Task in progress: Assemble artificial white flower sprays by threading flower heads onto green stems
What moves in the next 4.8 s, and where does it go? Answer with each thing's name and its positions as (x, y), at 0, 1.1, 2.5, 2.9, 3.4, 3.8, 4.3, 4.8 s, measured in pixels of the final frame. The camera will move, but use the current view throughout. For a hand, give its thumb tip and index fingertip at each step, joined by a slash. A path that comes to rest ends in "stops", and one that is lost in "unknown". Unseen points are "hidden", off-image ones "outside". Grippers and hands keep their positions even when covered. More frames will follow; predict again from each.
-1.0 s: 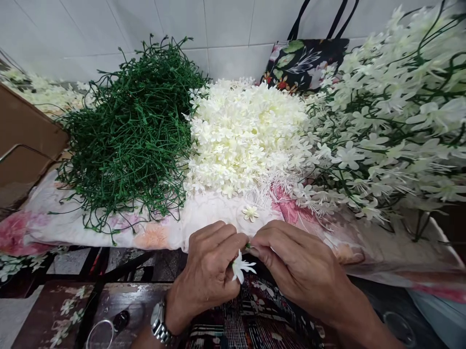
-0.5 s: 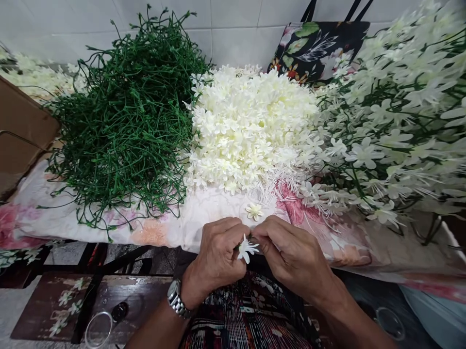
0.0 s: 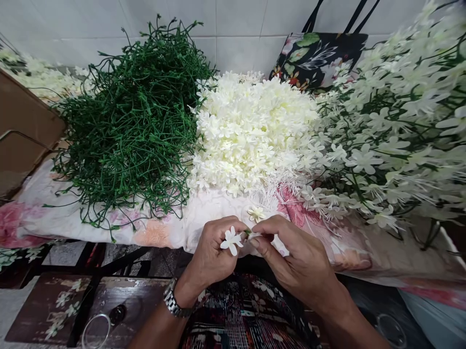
green stem with white flower: (234, 239) (247, 253) (230, 243) (225, 240) (229, 242) (237, 246) (238, 242) (234, 239)
white flower head with stamens: (256, 236) hidden (250, 233) (248, 233) (249, 232) (251, 235) (248, 227) (251, 232)
left hand: (247, 233)/(247, 250) (233, 256)/(237, 260) (247, 240)/(228, 251) (245, 236)/(226, 249) (241, 235)/(229, 250) (237, 242)/(231, 252) (236, 240)/(231, 246) (239, 235)/(250, 240)
right hand: (258, 236)/(253, 237) (260, 237)/(257, 253) (251, 233)/(251, 233) (256, 235)/(249, 236) (258, 233)/(251, 235) (257, 232)/(253, 239) (254, 229)/(250, 233) (257, 230)/(253, 235)

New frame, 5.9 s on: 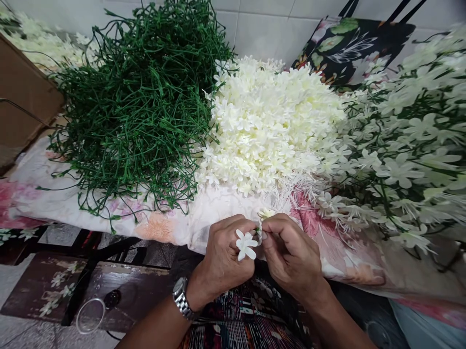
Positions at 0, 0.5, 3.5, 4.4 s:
green stem with white flower: (248, 243) (218, 233) hidden hidden
white flower head with stamens: (260, 233) (252, 237) hidden hidden
cream flower petal piece: (266, 213) (266, 213) (264, 228) (270, 253)
left hand: (249, 237)/(245, 253) (249, 231)/(247, 241) (275, 232)/(261, 222) (280, 257)/(277, 257)
right hand: (268, 230)/(261, 235) (284, 248)/(282, 245) (344, 243)/(339, 243) (280, 244)/(276, 261)

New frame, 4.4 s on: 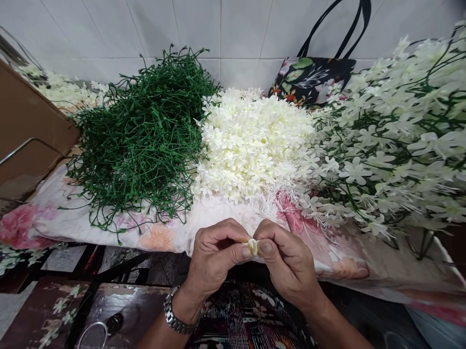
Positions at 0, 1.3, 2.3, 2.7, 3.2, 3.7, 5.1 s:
cream flower petal piece: (252, 246) (245, 246) (245, 235) (242, 236) (244, 242) (243, 238) (238, 234)
left hand: (257, 247)/(255, 248) (236, 223)/(236, 251) (240, 228)/(238, 248) (237, 235)/(237, 256) (237, 239)/(233, 266) (237, 240)/(235, 263) (237, 240)/(240, 235)
right hand: (260, 238)/(259, 255) (249, 239)/(253, 261) (255, 238)/(247, 238) (253, 236)/(251, 246) (251, 246)/(257, 267) (249, 236)/(254, 249) (251, 232)/(250, 238)

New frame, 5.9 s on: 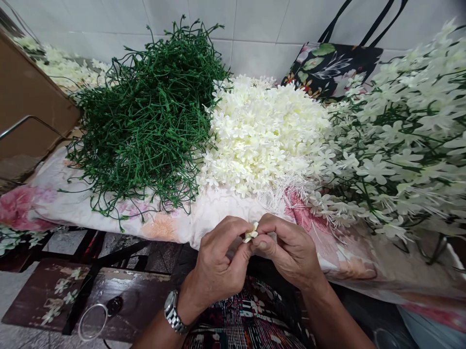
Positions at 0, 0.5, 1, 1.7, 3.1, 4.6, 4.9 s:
cream flower petal piece: (251, 234) (250, 234) (238, 231) (244, 237) (228, 226) (238, 235) (239, 239)
cream flower petal piece: hidden hidden (256, 238) hidden (248, 209) (242, 214) (242, 214)
left hand: (250, 239)/(258, 237) (250, 243)/(255, 239) (234, 228)/(235, 232) (253, 239)/(248, 253) (221, 226)/(220, 239) (231, 234)/(242, 236) (236, 235)/(245, 236)
right hand: (254, 237)/(257, 243) (257, 236)/(256, 248) (260, 237)/(261, 252) (252, 240)/(249, 253) (255, 211)/(252, 207) (238, 238)/(239, 242) (242, 236)/(240, 243)

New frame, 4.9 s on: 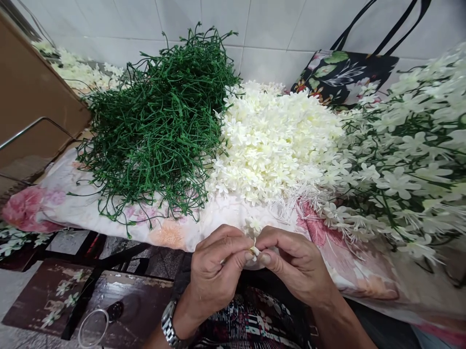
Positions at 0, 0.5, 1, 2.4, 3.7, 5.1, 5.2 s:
cream flower petal piece: (253, 253) (257, 254) (247, 236) (258, 244) (259, 253) (234, 210) (234, 211)
left hand: (250, 248)/(262, 250) (255, 249)/(258, 259) (240, 232)/(241, 235) (251, 240)/(262, 248) (257, 247)/(257, 254) (224, 213)/(234, 212) (221, 214)/(233, 214)
right hand: (257, 250)/(255, 257) (264, 252)/(262, 263) (276, 248)/(274, 256) (264, 250)/(262, 253) (265, 252)/(270, 265) (272, 216)/(264, 221) (272, 218)/(264, 222)

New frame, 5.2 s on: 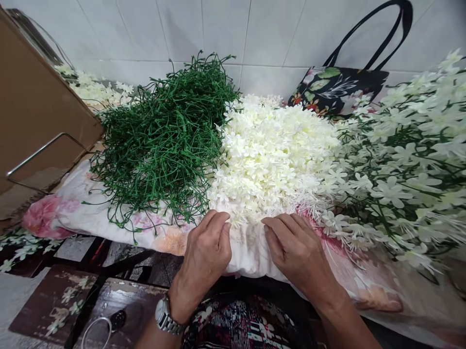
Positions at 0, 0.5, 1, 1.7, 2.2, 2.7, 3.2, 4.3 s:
cream flower head: hidden (242, 243) (254, 249) (252, 258) (251, 265) stops
left hand: (222, 222)/(233, 222) (234, 224)/(244, 218) (257, 253)/(256, 243) (258, 266)/(266, 241) (259, 277)/(270, 252) (256, 278)/(271, 254) (253, 279)/(267, 254) (244, 277)/(273, 254)
right hand: (271, 226)/(263, 230) (255, 256)/(248, 246) (267, 253)/(259, 248) (259, 265)/(255, 263) (255, 274)/(255, 273) (253, 276)/(253, 274) (252, 277)/(251, 274) (255, 269)/(253, 271)

